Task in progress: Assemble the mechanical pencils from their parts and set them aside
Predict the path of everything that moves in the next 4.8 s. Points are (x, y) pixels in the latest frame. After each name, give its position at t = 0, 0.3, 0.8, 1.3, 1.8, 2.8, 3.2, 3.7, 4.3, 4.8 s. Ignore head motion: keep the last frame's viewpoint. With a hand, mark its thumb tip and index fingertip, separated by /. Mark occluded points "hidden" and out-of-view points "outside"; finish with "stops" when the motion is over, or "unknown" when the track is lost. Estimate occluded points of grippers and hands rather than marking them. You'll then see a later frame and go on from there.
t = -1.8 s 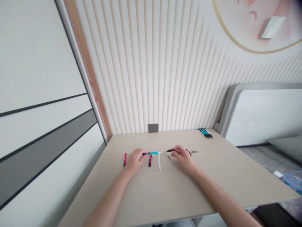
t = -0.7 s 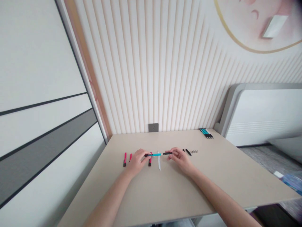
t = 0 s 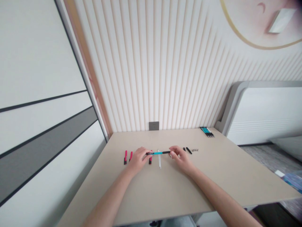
right hand: (171, 152)/(169, 151) (170, 154)/(169, 155) (170, 156)/(168, 154) (169, 157)/(167, 152) (169, 157)/(168, 153) (170, 155)/(168, 157) (170, 156)/(170, 159) (170, 156)/(170, 160) (170, 157)/(168, 159) (193, 147)/(192, 148)

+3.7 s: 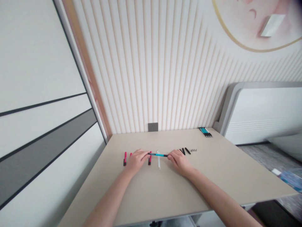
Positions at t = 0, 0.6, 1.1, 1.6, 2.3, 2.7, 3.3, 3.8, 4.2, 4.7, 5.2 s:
silver pencil tip: hidden hidden hidden (193, 148) (174, 149) (171, 152) (169, 154) (170, 154) hidden hidden hidden
left hand: (149, 156)/(151, 153) (151, 159)/(154, 156) (149, 156)/(151, 154) (148, 155)/(150, 153) (148, 155)/(150, 153) (148, 155)/(151, 153) (150, 157)/(152, 155) (150, 158)/(152, 155) (151, 158)/(153, 155) (148, 153)/(148, 149) (152, 153)/(149, 143)
right hand: (169, 156)/(169, 160) (168, 157)/(167, 159) (191, 148)/(190, 148) (193, 149)/(192, 150) (176, 149)/(174, 149) (173, 152)/(172, 152) (170, 155)/(169, 154) (170, 155)/(169, 152) (171, 153)/(173, 161) (170, 154)/(170, 163) (166, 160)/(167, 169)

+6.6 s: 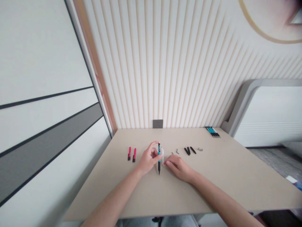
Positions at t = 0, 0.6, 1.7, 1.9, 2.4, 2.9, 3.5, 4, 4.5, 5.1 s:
turquoise pencil barrel: (159, 152) (160, 151) (187, 129) (203, 130) (213, 128) stops
black pencil grip: (159, 166) (160, 166) (192, 138) (207, 137) (217, 132) (217, 131) (216, 134) stops
pink pencil barrel: (154, 155) (154, 155) (154, 155) (154, 155) (154, 155) (154, 155) (154, 155) (154, 155) (154, 154) (146, 151)
left hand: (162, 155)/(159, 143) (162, 155)/(160, 143) (152, 148)/(155, 147) (153, 150)/(156, 149) (154, 150)/(158, 150) (154, 150)/(156, 150) (131, 140)/(132, 138) (131, 146)/(129, 150) (154, 155)/(153, 151) (146, 153)/(148, 150)
right hand: (167, 163)/(167, 169) (167, 163)/(168, 169) (191, 141)/(189, 141) (207, 140)/(205, 142) (212, 136)/(212, 139) (211, 136)/(213, 138) (214, 137)/(215, 139) (199, 133)/(198, 132) (159, 153)/(157, 150) (165, 151)/(164, 153)

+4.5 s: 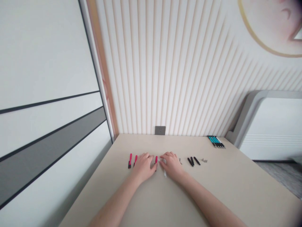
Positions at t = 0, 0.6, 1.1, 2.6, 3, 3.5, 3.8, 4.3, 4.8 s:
pink pencil barrel: (156, 163) (148, 158) (159, 158) (161, 158) (160, 156) (159, 158) (159, 158) (159, 157) (162, 161)
white lead tube: (165, 170) (165, 170) (165, 170) (165, 170) (166, 167) (164, 182) (162, 179) (172, 157) (172, 162)
left hand: (156, 163)/(155, 159) (148, 161)/(150, 158) (155, 159)/(158, 158) (157, 161)/(158, 160) (155, 159)/(156, 158) (153, 160)/(155, 159) (153, 160)/(155, 159) (153, 158)/(155, 157) (156, 162)/(158, 161)
right hand: (162, 161)/(160, 158) (169, 160)/(167, 162) (169, 161)/(168, 164) (169, 159)/(168, 152) (168, 167)/(166, 169) (165, 177)/(164, 179) (164, 175)/(165, 177) (177, 158)/(174, 159) (172, 161)/(169, 158)

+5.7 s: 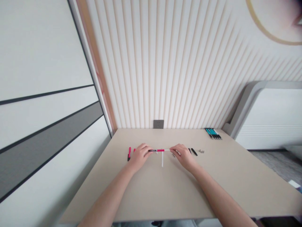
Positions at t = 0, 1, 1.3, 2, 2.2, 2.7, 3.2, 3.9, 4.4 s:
white lead tube: (168, 150) (166, 143) (167, 146) (168, 146) (168, 146) (168, 148) (168, 149) (168, 150) (168, 147)
small metal spring: (174, 156) (174, 155) (174, 146) (175, 145) (174, 145) (171, 148) (172, 149) (172, 150) (171, 148)
black pencil grip: hidden hidden hidden hidden hidden hidden hidden (186, 150) (182, 143)
right hand: (172, 150)/(170, 152) (174, 154)/(177, 155) (175, 148)/(174, 150) (176, 145)/(175, 147) (176, 146)/(175, 147) (173, 149)/(171, 146) (184, 141)/(182, 140) (186, 151)/(184, 149) (183, 141)/(184, 143)

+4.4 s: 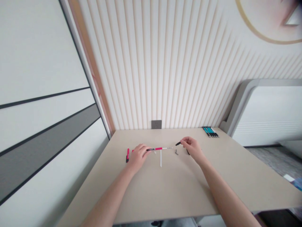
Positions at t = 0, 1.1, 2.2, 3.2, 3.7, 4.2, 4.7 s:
pink pencil barrel: (155, 149) (157, 152) (157, 152) (157, 153) (156, 152) (159, 156) (155, 152)
black pencil grip: (179, 143) (168, 150) (167, 150) (167, 153) (168, 151) (169, 155) (166, 151)
left hand: (150, 151)/(152, 150) (152, 154)/(153, 153) (152, 155)/(153, 155) (152, 155)/(153, 154) (152, 154)/(152, 154) (155, 158)/(154, 157) (151, 153)/(151, 153)
right hand: (181, 141)/(181, 143) (172, 152)/(171, 148) (171, 152)/(169, 150) (169, 149)/(170, 160) (169, 152)/(169, 151) (170, 149)/(172, 161) (169, 152)/(168, 151)

